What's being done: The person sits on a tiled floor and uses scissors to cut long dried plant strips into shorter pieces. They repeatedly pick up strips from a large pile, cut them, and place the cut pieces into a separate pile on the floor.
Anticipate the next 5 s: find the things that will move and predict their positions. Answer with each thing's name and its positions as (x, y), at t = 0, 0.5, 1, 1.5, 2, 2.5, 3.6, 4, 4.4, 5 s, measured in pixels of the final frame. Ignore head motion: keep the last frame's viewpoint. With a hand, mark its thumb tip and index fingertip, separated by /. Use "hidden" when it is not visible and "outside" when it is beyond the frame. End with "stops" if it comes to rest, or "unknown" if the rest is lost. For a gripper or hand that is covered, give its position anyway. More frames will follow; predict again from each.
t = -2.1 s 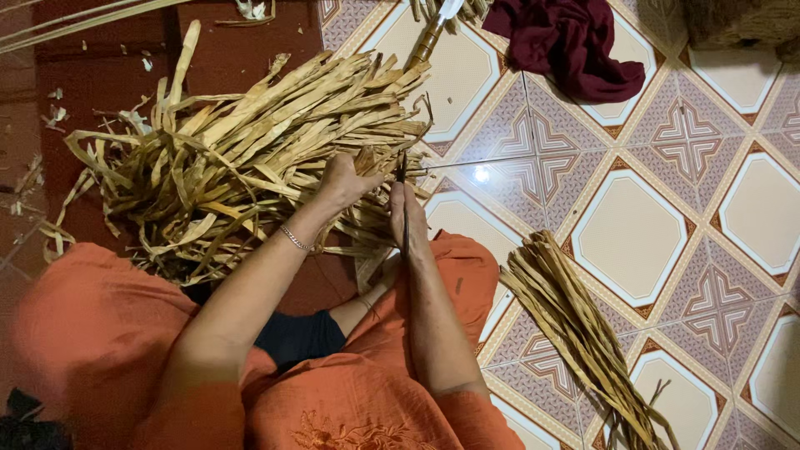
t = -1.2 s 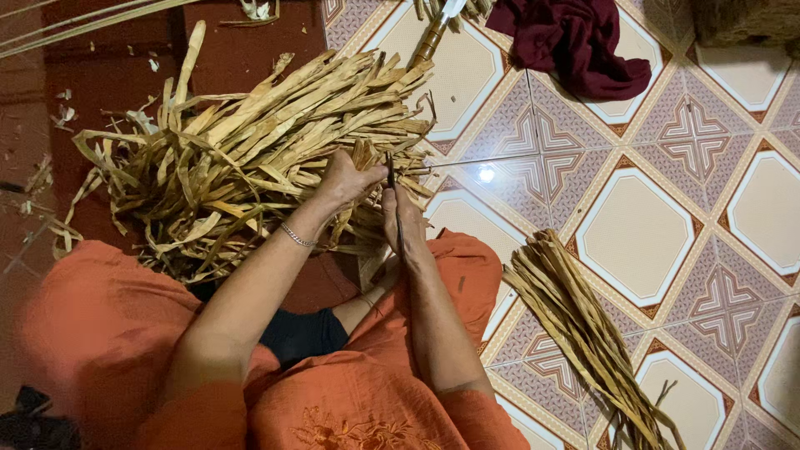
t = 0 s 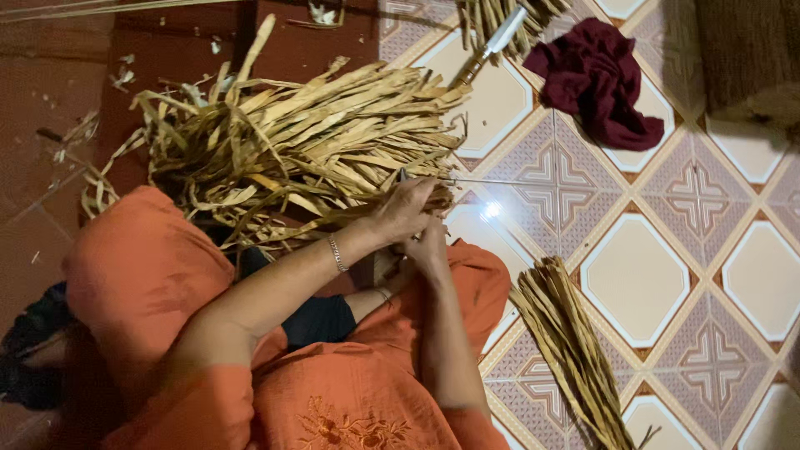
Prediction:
black metal scissors: (404, 185) (392, 212) (392, 212) (392, 212) (392, 212) (392, 212) (416, 155) (384, 106) (399, 91) (429, 103)
handful of dried plant strips: (419, 200) (448, 229) (632, 169) (778, 135) (357, 158) (257, 131) (265, 143) (283, 143) (296, 144) (310, 156)
left hand: (434, 208)/(441, 190) (439, 274)/(469, 197) (310, 188)/(322, 170) (511, 184)/(558, 184) outside outside/(277, 11) (309, 74)/(306, 73) (332, 81)/(329, 80) (343, 90)/(341, 90) (365, 113)/(363, 111)
right hand: (399, 231)/(409, 220) (500, 213)/(487, 212) outside/(785, 203) outside (380, 305)/(367, 290) (295, 274)/(248, 257) (415, 172)/(433, 168) (391, 134)/(372, 130) (413, 136)/(378, 120) (416, 138)/(399, 136)

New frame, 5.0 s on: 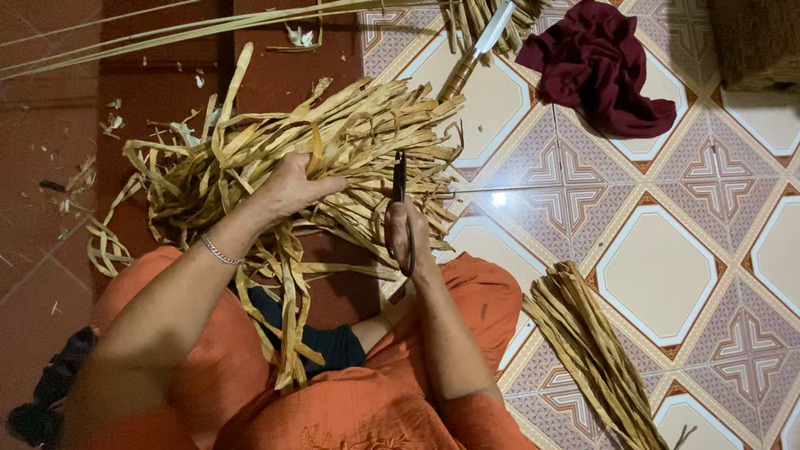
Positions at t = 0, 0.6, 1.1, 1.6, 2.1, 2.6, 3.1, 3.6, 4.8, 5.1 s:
black metal scissors: (401, 200) (409, 207) (432, 207) (402, 207) (383, 225) (386, 215) (380, 226) (377, 219) (432, 203) (400, 209)
handful of dried plant strips: (290, 238) (288, 232) (290, 237) (290, 236) (294, 246) (294, 251) (292, 250) (290, 251) (294, 252) (287, 255)
left hand: (343, 184)/(341, 179) (325, 185)/(323, 188) (326, 198)/(328, 192) (330, 167)/(329, 169) (345, 192)/(341, 192) (349, 199)/(342, 194) (346, 197)/(341, 196) (349, 198)/(349, 195) (338, 200)/(349, 204) (331, 203)/(343, 208)
right hand: (401, 203)/(385, 193) (432, 208)/(383, 187) (447, 203)/(407, 189) (406, 205)/(388, 190) (408, 220)/(359, 216) (381, 219)/(376, 217) (369, 231)/(371, 214) (373, 230)/(370, 225) (441, 193)/(411, 205) (380, 216)/(407, 183)

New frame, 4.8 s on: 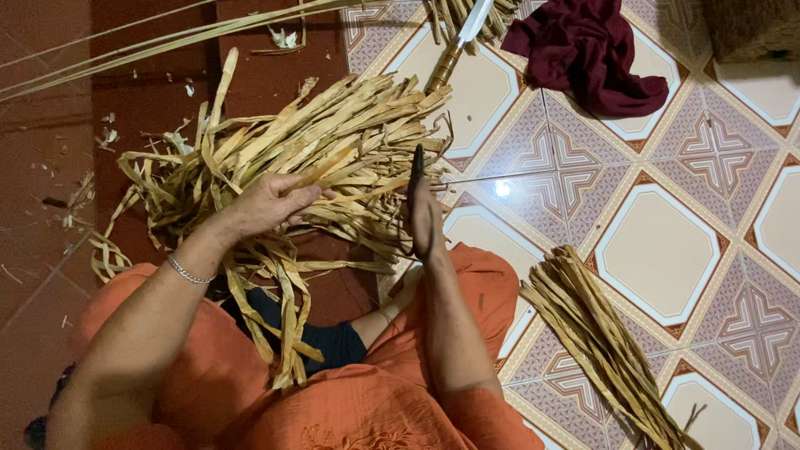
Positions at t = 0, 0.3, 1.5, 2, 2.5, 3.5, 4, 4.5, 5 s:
black metal scissors: (415, 191) (386, 199) (387, 212) (356, 229) (386, 214) (377, 211) (378, 244) stops
handful of dried plant strips: (278, 247) (271, 251) (243, 240) (248, 235) (258, 238) (252, 247) (291, 248) (555, 300) (622, 392)
left hand: (319, 193)/(332, 197) (311, 196)/(326, 201) (261, 152)/(257, 155) (266, 156)/(266, 157) (279, 165)/(278, 162) (281, 166)/(269, 176) (316, 175)/(325, 145) (308, 196)/(316, 169) (310, 222)/(314, 201)
right hand: (425, 181)/(398, 196) (367, 209)/(393, 175) (402, 203)/(367, 193) (375, 212)/(332, 213) (398, 198)/(368, 200) (371, 225)/(391, 195) (301, 260)/(315, 223) (626, 317)/(611, 309) outside

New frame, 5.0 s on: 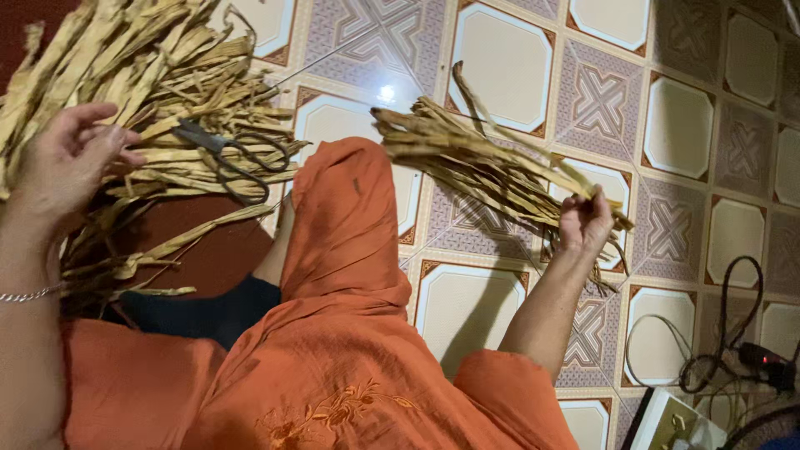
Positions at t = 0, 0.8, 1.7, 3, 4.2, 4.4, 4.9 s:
black metal scissors: (229, 156) (229, 156) (229, 156) (221, 101) (192, 104) (237, 114) (216, 44)
large pile of dried plant strips: (125, 106) (125, 106) (125, 106) (87, 125) (22, 112) (19, 127) (25, 114)
neat bundle of trimmed strips: (488, 181) (488, 181) (498, 164) (373, 57) stops
left hand: (113, 130)/(106, 108) (175, 140)/(172, 125) (191, 139)/(181, 124) (81, 136)/(20, 72) (80, 177)/(43, 98) (143, 193)/(107, 130) outside
right hand: (602, 191)/(599, 189) (552, 190)/(566, 200) (449, 146)/(462, 112) (247, 113)/(246, 97) (201, 118)/(191, 87) (257, 129)/(253, 108) (219, 59)/(227, 49)

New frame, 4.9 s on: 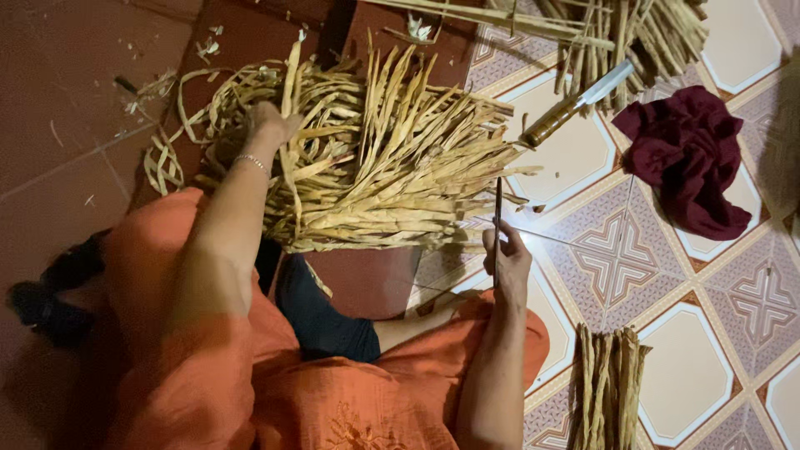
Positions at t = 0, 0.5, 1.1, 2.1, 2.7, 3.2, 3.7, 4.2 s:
black metal scissors: (498, 228) (503, 234) (459, 238) (472, 236) (477, 238) (474, 240) (473, 237) (491, 240)
few long pale dried strips: (290, 112) (403, 140) (426, 228) (411, 224) (403, 236) (411, 234) (404, 235) (401, 235)
left hand: (291, 115)/(284, 115) (398, 146)/(403, 129) (450, 208)/(455, 196) (449, 203)/(447, 204) (450, 218)/(442, 217) (451, 208)/(451, 195) (453, 217)/(449, 222) (460, 204)/(445, 215)
right hand: (487, 230)/(495, 221) (497, 208)/(490, 209) (437, 230)/(446, 225) (489, 233)/(463, 210) (477, 236)/(456, 225) (473, 244)/(460, 217) (471, 238)/(462, 217) (508, 235)/(471, 227)

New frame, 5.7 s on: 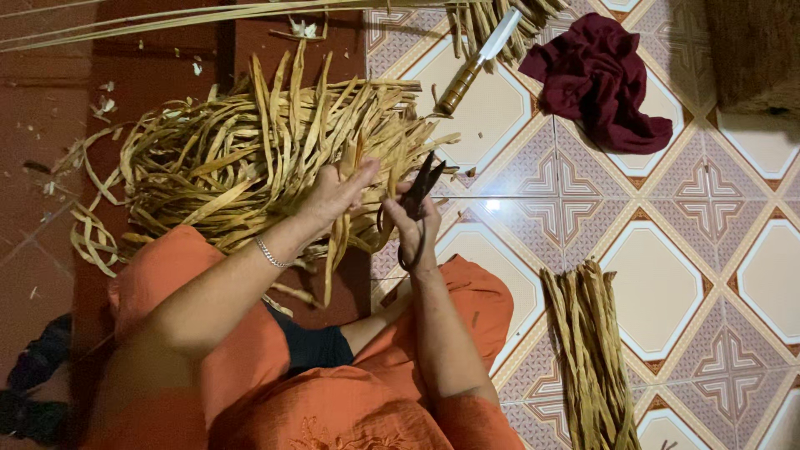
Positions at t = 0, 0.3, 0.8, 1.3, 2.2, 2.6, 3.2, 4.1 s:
black metal scissors: (414, 202) (392, 211) (390, 212) (414, 209) (413, 213) (405, 214) (410, 218) (448, 202)
few long pale dried strips: (344, 200) (341, 196) (338, 199) (340, 215) (335, 203) (325, 197) (348, 211) (257, 149)
left hand: (372, 169)/(372, 176) (372, 171)/(375, 166) (373, 187)/(371, 169) (384, 204)/(380, 200) (376, 185)/(373, 187) (368, 184)/(364, 188) (398, 197)/(399, 202) (270, 112)/(249, 107)
right hand: (386, 202)/(397, 189) (373, 209)/(376, 195) (382, 207)/(375, 195) (421, 201)/(399, 197) (422, 202)/(395, 212) (418, 205)/(386, 196) (436, 200)/(397, 214) (458, 180)/(438, 180)

